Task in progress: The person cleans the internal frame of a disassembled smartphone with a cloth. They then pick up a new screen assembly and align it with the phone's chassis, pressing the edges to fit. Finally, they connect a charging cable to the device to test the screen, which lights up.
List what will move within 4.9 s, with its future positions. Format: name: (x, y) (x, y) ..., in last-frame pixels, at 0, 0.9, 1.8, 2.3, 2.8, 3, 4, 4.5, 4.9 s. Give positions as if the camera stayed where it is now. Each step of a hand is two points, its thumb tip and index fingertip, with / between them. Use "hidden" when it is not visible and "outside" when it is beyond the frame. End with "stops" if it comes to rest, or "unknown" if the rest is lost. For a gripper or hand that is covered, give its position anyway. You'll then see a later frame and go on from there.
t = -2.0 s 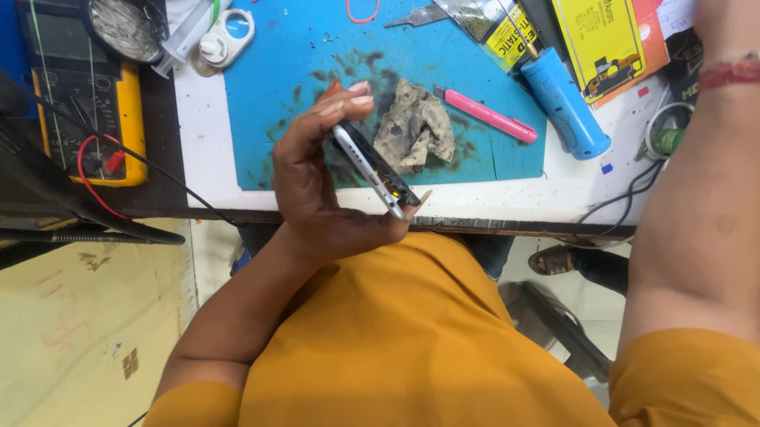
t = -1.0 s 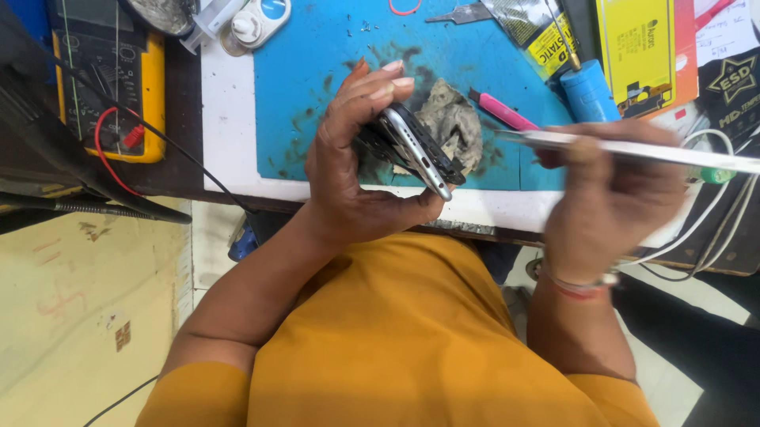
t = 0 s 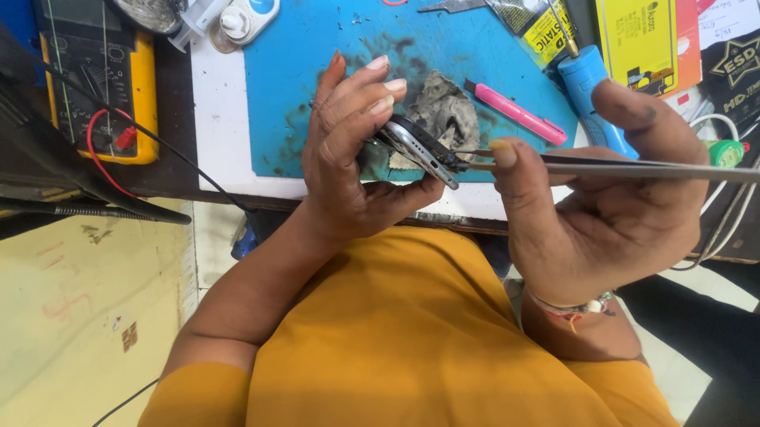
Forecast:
silver smartphone chassis: (418, 151) (357, 162) (375, 199) (375, 201) (374, 195) (375, 194) (375, 178) (382, 196) (385, 196)
Aurora replacement screen with yellow backing: (639, 33) (639, 33) (709, 39) (431, 201) (431, 202) (430, 206) (429, 215) (420, 211) (410, 196)
long metal tweezers: (606, 167) (454, 45) (397, 53) stops
red and blue Aurora display box: (686, 47) (686, 47) (680, 42) (661, 53) stops
left hand: (450, 165)/(387, 115) (328, 133)/(366, 78) (309, 155)/(419, 124) (338, 161)/(425, 146) (356, 163)/(417, 121) (350, 171)/(419, 115) (366, 173)/(419, 114) (365, 177)/(436, 130) (370, 184)/(437, 135)
right hand: (521, 162)/(617, 113) (449, 90)/(473, 49) (682, 35)/(711, 17) (468, 224)/(448, 225) (464, 231)/(441, 231) (464, 239)/(435, 236) (466, 242)/(443, 241) (448, 237)/(444, 219) (419, 286)/(422, 216)

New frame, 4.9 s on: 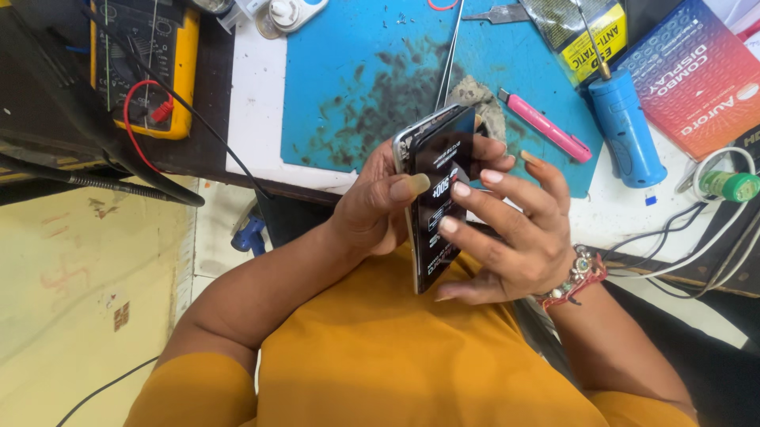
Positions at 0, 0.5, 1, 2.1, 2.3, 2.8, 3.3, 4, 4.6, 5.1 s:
silver smartphone chassis: (418, 196) (418, 195) (401, 186) (439, 241) (440, 244) (456, 200) (426, 187) (405, 157) (401, 157) (406, 152)
Aurora replacement screen with yellow backing: (443, 198) (439, 197) (423, 183) (447, 252) hidden hidden hidden hidden hidden hidden
left hand: (410, 182)/(471, 141) (413, 193)/(463, 131) (390, 127)/(447, 111) (465, 253)/(495, 189) (471, 265)/(500, 195) (340, 113)/(413, 68) (446, 280)/(454, 144) (466, 214)/(424, 121) stops
right hand: (435, 290)/(445, 220) (418, 294)/(434, 218) (416, 288)/(429, 208) (492, 229)/(510, 203) (508, 237)/(524, 217) (542, 254)/(576, 246) (507, 254)/(544, 249) (475, 213)/(514, 225) (476, 203)/(512, 183) (481, 204)/(515, 181)

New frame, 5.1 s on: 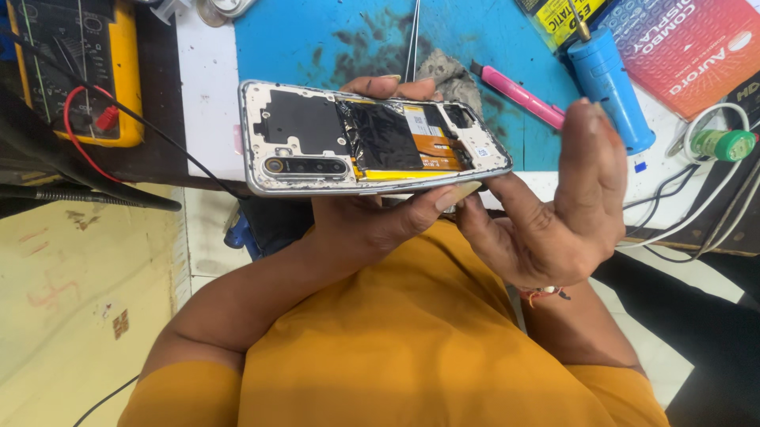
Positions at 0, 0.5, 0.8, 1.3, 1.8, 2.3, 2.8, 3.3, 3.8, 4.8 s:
silver smartphone chassis: (373, 140) (372, 138) (376, 129) (380, 125) (385, 126) (375, 133) (383, 132) (392, 131) (401, 135) (402, 134)
left hand: (439, 198)/(387, 98) (443, 194)/(385, 89) (447, 195)/(390, 88) (448, 199)/(395, 96) (451, 203)/(396, 96) (438, 204)/(390, 100) (433, 198)/(412, 108) (422, 187)/(427, 110) (414, 183)/(441, 120) (378, 149)/(444, 117)
right hand: (460, 189)/(494, 160) (457, 196)/(484, 165) (456, 198)/(488, 171) (463, 207)/(490, 195) (466, 215)/(484, 197) (451, 215)/(478, 184) (449, 222)/(470, 205) (436, 221)/(476, 205) (438, 226)/(470, 213) (442, 213)/(478, 193)

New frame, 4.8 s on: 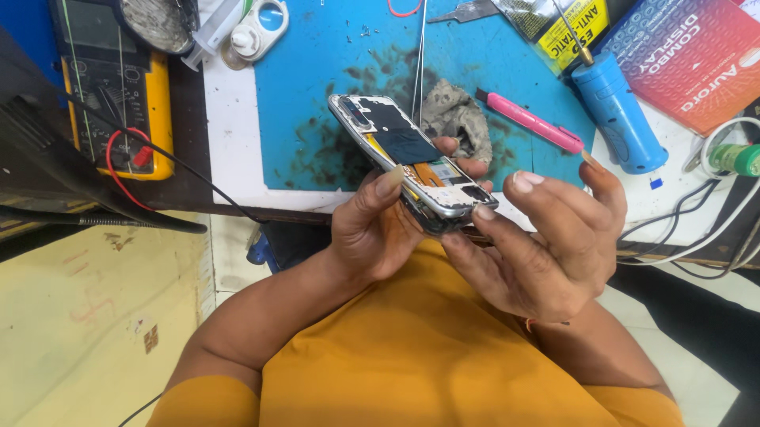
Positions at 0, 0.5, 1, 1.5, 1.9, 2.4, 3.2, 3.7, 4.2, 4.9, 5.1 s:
silver smartphone chassis: (410, 159) (416, 155) (403, 154) (397, 160) (399, 160) (399, 161) (418, 152) (421, 150) (431, 168) (429, 163) (424, 148)
Aurora replacement screen with yellow backing: hidden hidden hidden hidden hidden hidden (413, 159) (415, 170) (425, 175) (428, 167) (423, 150)
left hand: (386, 175)/(452, 140) (383, 174)/(455, 145) (402, 191)/(440, 139) (422, 219)/(435, 138) (425, 221)/(438, 141) (426, 220)/(439, 142) (411, 184)/(405, 138) (407, 175)/(402, 152) (424, 173)/(426, 154) (427, 160)/(434, 143) (425, 148)/(433, 131)
right hand: (450, 234)/(484, 216) (447, 231)/(480, 225) (445, 237)/(470, 237) (456, 259)/(475, 248) (457, 256)/(471, 248) (458, 255)/(471, 242) (482, 206)/(501, 193) (461, 193)/(476, 176) (461, 183)/(473, 160) (466, 177)/(479, 155) (430, 195)/(478, 133)

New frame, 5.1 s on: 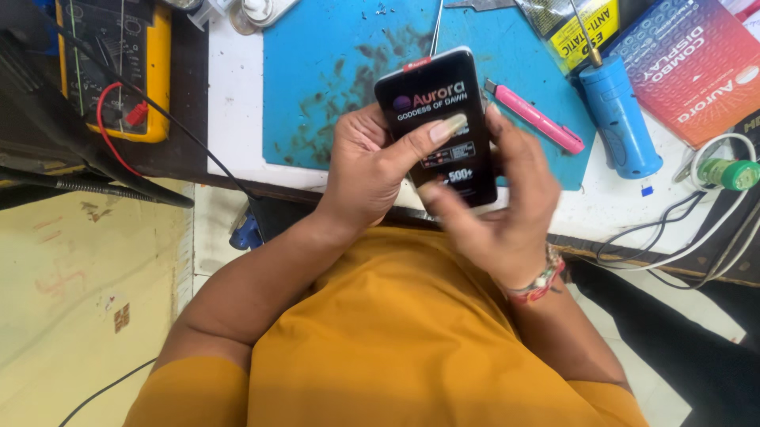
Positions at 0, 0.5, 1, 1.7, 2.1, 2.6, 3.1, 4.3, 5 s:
silver smartphone chassis: (438, 128) (442, 142) (437, 147) (431, 150) (432, 150) (431, 150) (431, 149) (419, 137) (420, 119)
Aurora replacement screen with yellow backing: (437, 130) (445, 143) (441, 149) (434, 151) (436, 153) (433, 152) (434, 151) (419, 140) (420, 120)
left hand: (441, 127)/(450, 112) (416, 189)/(455, 106) (414, 193)/(461, 99) (410, 202)/(449, 109) (411, 204)/(452, 110) (410, 203)/(452, 109) (409, 197)/(448, 113) (387, 166)/(450, 85) (345, 111)/(443, 69)
right hand: (439, 178)/(495, 117) (426, 224)/(485, 117) (426, 232)/(476, 124) (421, 230)/(470, 126) (421, 223)/(468, 121) (420, 226)/(467, 119) (419, 223)/(466, 120) (402, 214)/(457, 100) (416, 177)/(481, 86)

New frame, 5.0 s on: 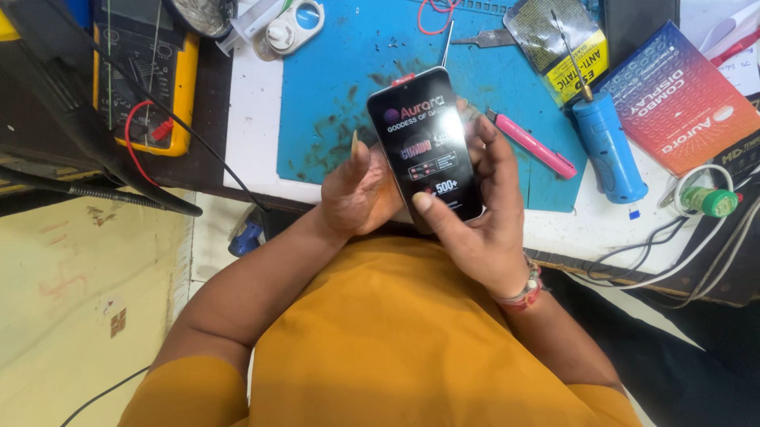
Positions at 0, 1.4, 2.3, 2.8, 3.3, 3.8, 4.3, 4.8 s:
silver smartphone chassis: (426, 148) (418, 146) (475, 122) (433, 145) (430, 139) (434, 145) (418, 142) (404, 139)
Aurora replacement screen with yellow backing: (426, 149) (418, 148) (474, 123) (428, 149) (427, 142) (427, 152) hidden hidden
left hand: (360, 142)/(448, 103) (415, 133)/(453, 106) (459, 186)/(457, 118) (445, 193)/(451, 106) (450, 200)/(434, 102) (452, 212)/(440, 105) (423, 201)/(456, 100) (442, 212)/(423, 92)
right hand: (420, 201)/(483, 120) (465, 186)/(455, 169) (491, 187)/(495, 163) (478, 232)/(481, 202) (473, 225)/(501, 209) (478, 217)/(515, 221) (463, 218)/(487, 220) (480, 242)/(494, 229)

